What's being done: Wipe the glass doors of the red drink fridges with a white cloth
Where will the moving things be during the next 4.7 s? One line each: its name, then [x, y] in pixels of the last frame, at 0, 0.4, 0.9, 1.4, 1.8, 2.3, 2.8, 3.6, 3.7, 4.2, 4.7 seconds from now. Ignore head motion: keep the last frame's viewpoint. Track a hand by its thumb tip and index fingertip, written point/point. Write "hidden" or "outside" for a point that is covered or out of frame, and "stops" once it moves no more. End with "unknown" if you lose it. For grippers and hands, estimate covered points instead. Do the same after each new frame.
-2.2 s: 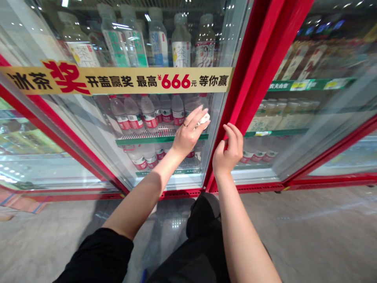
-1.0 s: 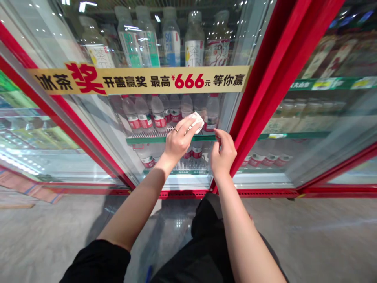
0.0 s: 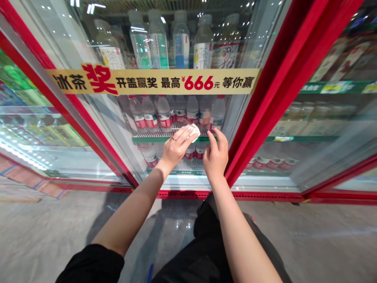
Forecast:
white cloth: [193, 132] [195, 120] [187, 117] [184, 122] [185, 131] [175, 132] [169, 126] [154, 129] [150, 124] [149, 129] [155, 130]
left hand: [189, 140]/[198, 134] [190, 127]/[200, 121] [183, 124]/[193, 116] [179, 129]/[189, 122] [180, 136]/[190, 130] [171, 138]/[180, 133] [166, 134]/[174, 127] [153, 134]/[159, 128] [149, 129]/[155, 122] [149, 133]/[154, 128] [153, 135]/[160, 129]
right hand: [212, 147]/[206, 131] [212, 147]/[206, 130] [212, 147]/[206, 131] [211, 147]/[206, 131] [210, 146]/[204, 130] [198, 147]/[191, 128] [193, 149]/[184, 130] [188, 151]/[178, 134] [188, 151]/[178, 134] [184, 151]/[173, 133] [180, 150]/[171, 134]

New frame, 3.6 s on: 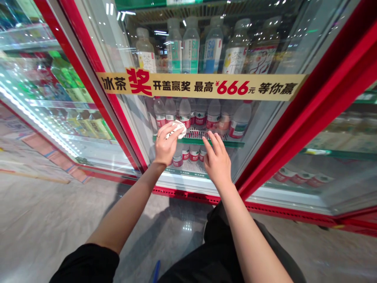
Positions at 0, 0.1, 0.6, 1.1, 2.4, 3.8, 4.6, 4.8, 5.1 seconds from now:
white cloth: [178, 130] [175, 124] [174, 129] [179, 130] [155, 122] [144, 115] [136, 128] [136, 116] [153, 128]
left hand: [177, 134]/[183, 129] [174, 129]/[180, 123] [173, 133]/[179, 128] [176, 135]/[184, 130] [155, 125]/[159, 120] [143, 121]/[149, 116] [136, 132]/[141, 129] [135, 120]/[138, 115] [152, 132]/[157, 129]
right hand: [209, 154]/[201, 136] [208, 154]/[201, 136] [204, 153]/[197, 135] [201, 153]/[194, 135] [191, 152]/[181, 133] [177, 151]/[164, 134] [175, 151]/[162, 133] [176, 151]/[164, 134] [178, 151]/[166, 133]

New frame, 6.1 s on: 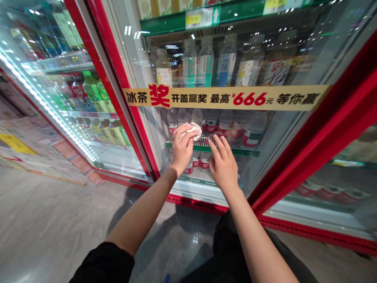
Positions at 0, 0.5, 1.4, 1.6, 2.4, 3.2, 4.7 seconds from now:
white cloth: [194, 131] [205, 130] [243, 146] [240, 141] [285, 135] [273, 153] [281, 142]
left hand: [191, 135]/[198, 132] [203, 135]/[210, 131] [238, 150]/[250, 148] [236, 145]/[246, 143] [279, 144]/[292, 140] [269, 160]/[280, 159] [279, 153]/[289, 149]
right hand: [214, 158]/[207, 138] [239, 155]/[237, 135] [278, 161]/[279, 141] [288, 163]/[289, 143] [301, 168]/[301, 151] stops

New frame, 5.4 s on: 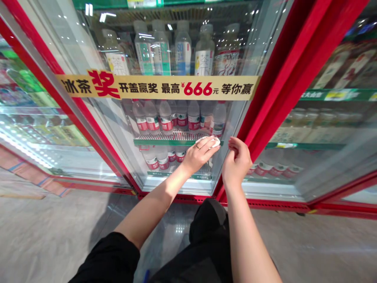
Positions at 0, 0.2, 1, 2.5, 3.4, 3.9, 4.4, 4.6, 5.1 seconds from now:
white cloth: [213, 142] [204, 137] [199, 136] [175, 143] [170, 134] [166, 128] [155, 130] [160, 136] [151, 134]
left hand: [214, 150]/[220, 147] [202, 142]/[209, 138] [197, 142]/[205, 137] [174, 148]/[180, 145] [169, 139]/[175, 135] [165, 133]/[170, 129] [154, 134]/[158, 129] [158, 139]/[164, 136] [149, 138]/[154, 133]
right hand: [232, 153]/[229, 139] [229, 153]/[225, 138] [213, 154]/[207, 139] [196, 156]/[188, 142] [187, 155]/[177, 141] [188, 156]/[176, 139] [185, 157]/[174, 139] [180, 157]/[169, 141] [166, 159]/[156, 139]

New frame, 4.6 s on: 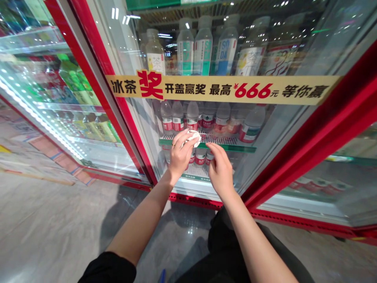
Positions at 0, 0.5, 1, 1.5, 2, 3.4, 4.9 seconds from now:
white cloth: [194, 138] [185, 136] [173, 131] [163, 132] [157, 134] [139, 132] [162, 143]
left hand: [191, 142]/[198, 139] [183, 140]/[188, 135] [171, 135]/[176, 131] [163, 134]/[167, 129] [157, 137]/[161, 133] [140, 135]/[142, 129] [161, 146]/[165, 142]
right hand: [214, 162]/[204, 144] [198, 163]/[191, 142] [194, 165]/[184, 144] [191, 166]/[181, 146] [192, 165]/[182, 146] [193, 165]/[184, 145] [194, 164]/[186, 144]

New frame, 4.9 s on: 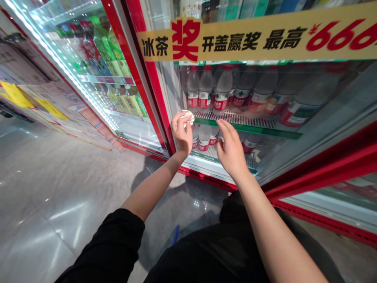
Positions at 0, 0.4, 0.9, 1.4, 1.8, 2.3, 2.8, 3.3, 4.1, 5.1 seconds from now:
white cloth: [187, 118] [182, 111] [190, 110] [205, 107] [213, 113] [218, 118] [215, 122] [219, 125] [231, 118] [238, 127]
left hand: [186, 121]/[190, 117] [181, 114]/[184, 108] [188, 114]/[192, 108] [204, 111]/[209, 106] [211, 117]/[217, 114] [216, 122]/[222, 121] [213, 126]/[220, 124] [218, 129]/[224, 129] [228, 124]/[236, 122] [236, 132]/[244, 131]
right hand: [220, 142]/[214, 119] [223, 142]/[217, 119] [227, 142]/[219, 120] [233, 143]/[225, 123] [233, 144]/[225, 125] [233, 144]/[225, 125] [233, 144]/[226, 125] [236, 143]/[229, 125] [261, 140]/[255, 122] [266, 145]/[259, 129]

